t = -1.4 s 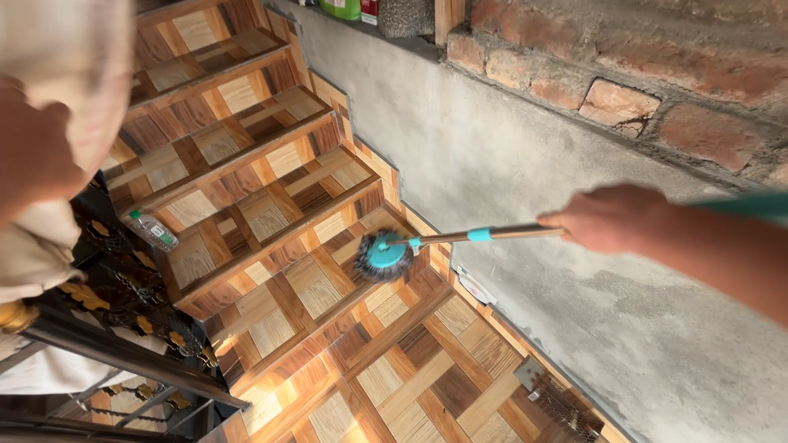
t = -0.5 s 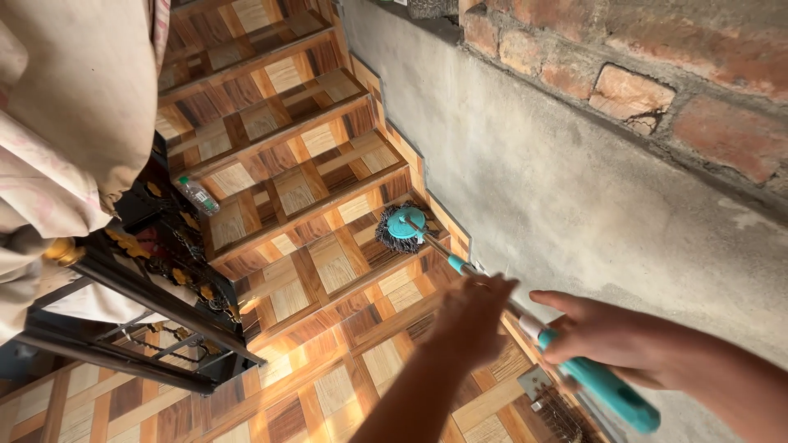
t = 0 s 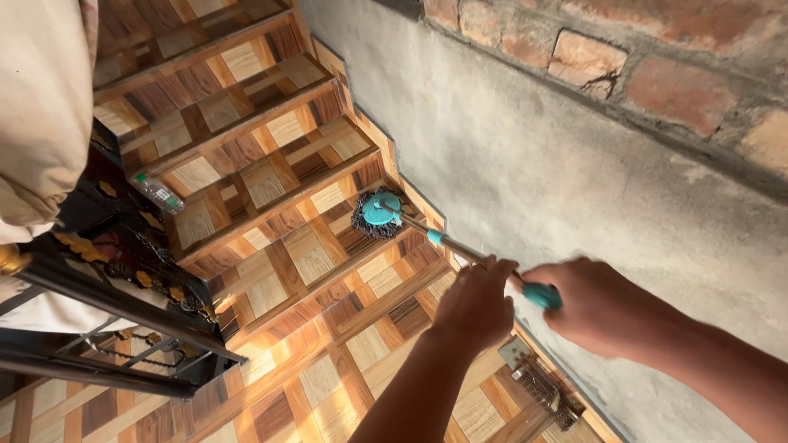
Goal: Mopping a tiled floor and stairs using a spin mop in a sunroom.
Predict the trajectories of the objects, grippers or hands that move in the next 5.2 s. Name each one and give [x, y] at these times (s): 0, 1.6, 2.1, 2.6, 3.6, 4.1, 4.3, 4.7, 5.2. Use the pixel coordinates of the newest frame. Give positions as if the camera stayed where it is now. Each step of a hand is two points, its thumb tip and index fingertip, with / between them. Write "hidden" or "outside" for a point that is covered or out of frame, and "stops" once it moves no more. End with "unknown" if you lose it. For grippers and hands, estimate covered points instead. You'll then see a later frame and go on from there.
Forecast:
teal spin mop: [438, 239] [371, 231] [367, 239] [385, 236] [403, 222] [267, 288] [240, 298] [240, 314] [218, 317]
right hand: [562, 311]/[519, 291] [449, 256]/[452, 269] [449, 269]/[446, 269] [490, 286]/[463, 258] [518, 268]/[499, 267] [378, 306]/[352, 304] [346, 313]/[322, 316] [376, 283]/[339, 284] [328, 335]/[291, 335]

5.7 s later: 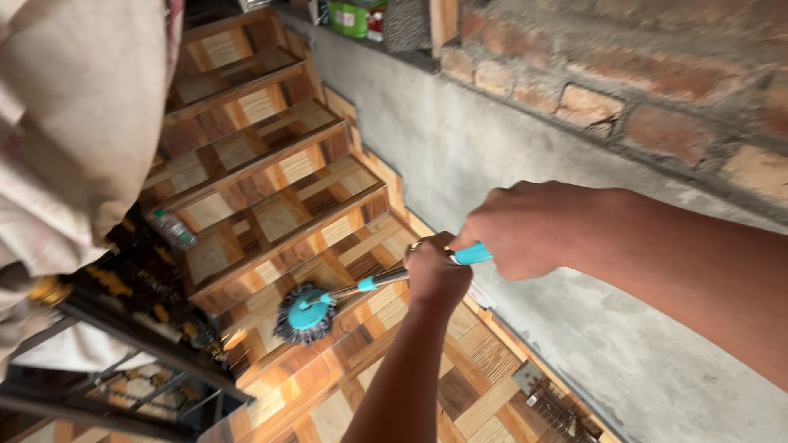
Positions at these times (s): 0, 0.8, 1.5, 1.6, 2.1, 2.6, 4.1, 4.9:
teal spin mop: [367, 284] [453, 228] [465, 227] [457, 231] [417, 233] [282, 320] [484, 239] [404, 259]
left hand: [455, 265]/[462, 252] [495, 258]/[500, 260] [525, 248]/[521, 251] [518, 256]/[509, 260] [459, 255]/[456, 254] [342, 338]/[349, 337] [551, 263]/[542, 271] [461, 276]/[465, 281]
right hand: [523, 251]/[468, 255] [546, 259]/[537, 269] [593, 237]/[546, 243] [574, 255]/[538, 262] [502, 261]/[486, 267] [383, 344]/[370, 350] [643, 254]/[597, 269] [526, 273]/[495, 279]

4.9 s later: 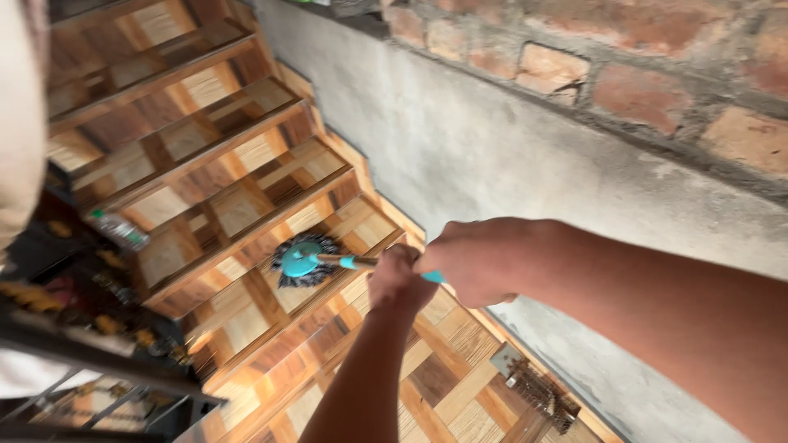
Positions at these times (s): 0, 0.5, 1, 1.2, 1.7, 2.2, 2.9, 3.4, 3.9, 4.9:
teal spin mop: [348, 262] [202, 363] [239, 370] [297, 338] [423, 247] [409, 223] [342, 260] [215, 355] [241, 387] [472, 293]
left hand: [419, 274]/[425, 278] [280, 364]/[295, 360] [349, 340]/[350, 344] [401, 308]/[401, 308] [508, 260]/[507, 265] [471, 257]/[466, 262] [409, 290]/[421, 288] [297, 373]/[286, 385] [352, 378]/[346, 386] [544, 327]/[537, 334]
right hand: [478, 278]/[447, 283] [314, 381]/[302, 384] [388, 353]/[348, 360] [466, 296]/[401, 311] [611, 245]/[538, 257] [526, 261]/[495, 260] [443, 329]/[418, 307] outside/[298, 398] [384, 429]/[324, 407] [667, 386]/[587, 355]

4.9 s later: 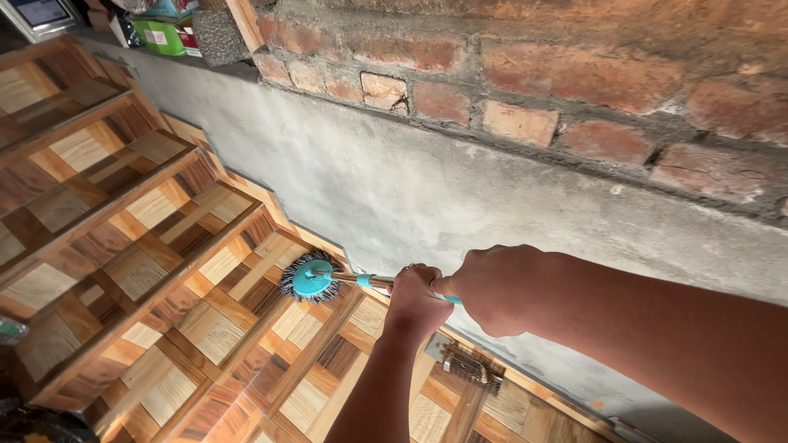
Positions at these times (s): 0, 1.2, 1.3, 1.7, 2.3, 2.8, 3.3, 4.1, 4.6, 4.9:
teal spin mop: [364, 281] [357, 319] [367, 348] outside [358, 362] [448, 434] outside outside outside outside
left hand: [436, 297]/[431, 304] [426, 333]/[438, 333] [440, 350]/[449, 354] outside [410, 392]/[407, 394] outside outside outside outside outside
right hand: [497, 302]/[451, 301] [509, 362]/[428, 343] [539, 394]/[445, 370] outside outside/[416, 397] outside outside outside outside outside

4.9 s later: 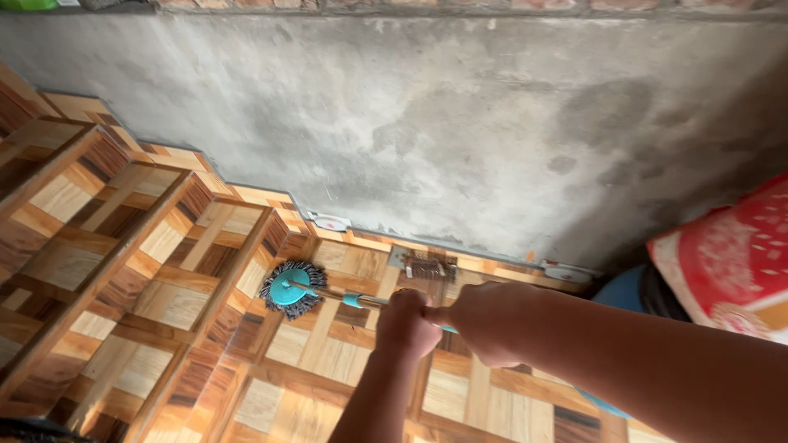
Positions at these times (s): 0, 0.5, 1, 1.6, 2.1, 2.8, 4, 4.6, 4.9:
teal spin mop: [352, 300] [344, 296] [478, 392] [298, 336] [273, 378] outside outside [288, 414] outside
left hand: [420, 326]/[423, 329] [424, 295]/[425, 303] [581, 369]/[572, 370] [370, 359]/[376, 369] [360, 397]/[363, 404] outside outside [365, 429]/[370, 418] outside
right hand: [497, 332]/[420, 313] [482, 303]/[421, 296] outside/[603, 380] [396, 394]/[383, 379] outside/[351, 414] outside outside outside outside

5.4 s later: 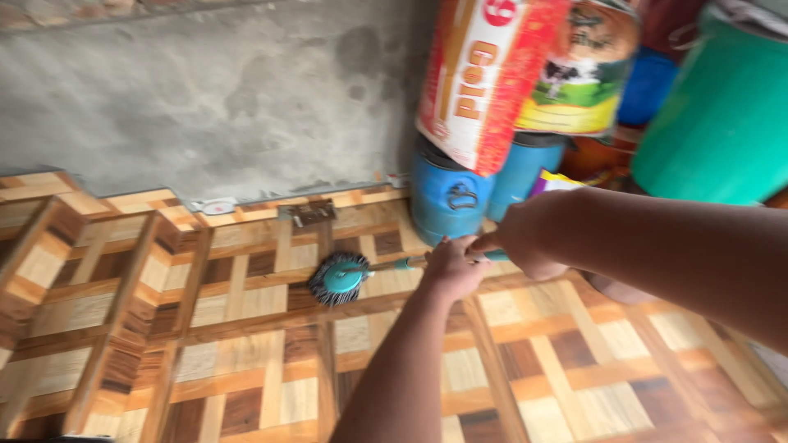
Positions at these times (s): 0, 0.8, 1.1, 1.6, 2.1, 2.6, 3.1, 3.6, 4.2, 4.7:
teal spin mop: [403, 263] [374, 226] [359, 228] [307, 237] [351, 254] [416, 264] [382, 227] [392, 226] [424, 296] outside
left hand: [485, 263]/[486, 251] [426, 259]/[428, 266] [415, 267]/[415, 272] [375, 253]/[368, 269] [423, 270]/[429, 273] [469, 289]/[471, 303] [415, 264]/[420, 274] [442, 253]/[431, 263] [480, 333]/[484, 340] outside
right hand: [534, 261]/[478, 254] [468, 279]/[421, 247] [456, 278]/[410, 248] [400, 263]/[366, 253] [460, 276]/[421, 262] [515, 317]/[469, 286] [445, 297]/[420, 264] [454, 305]/[437, 255] [519, 373]/[484, 344] outside

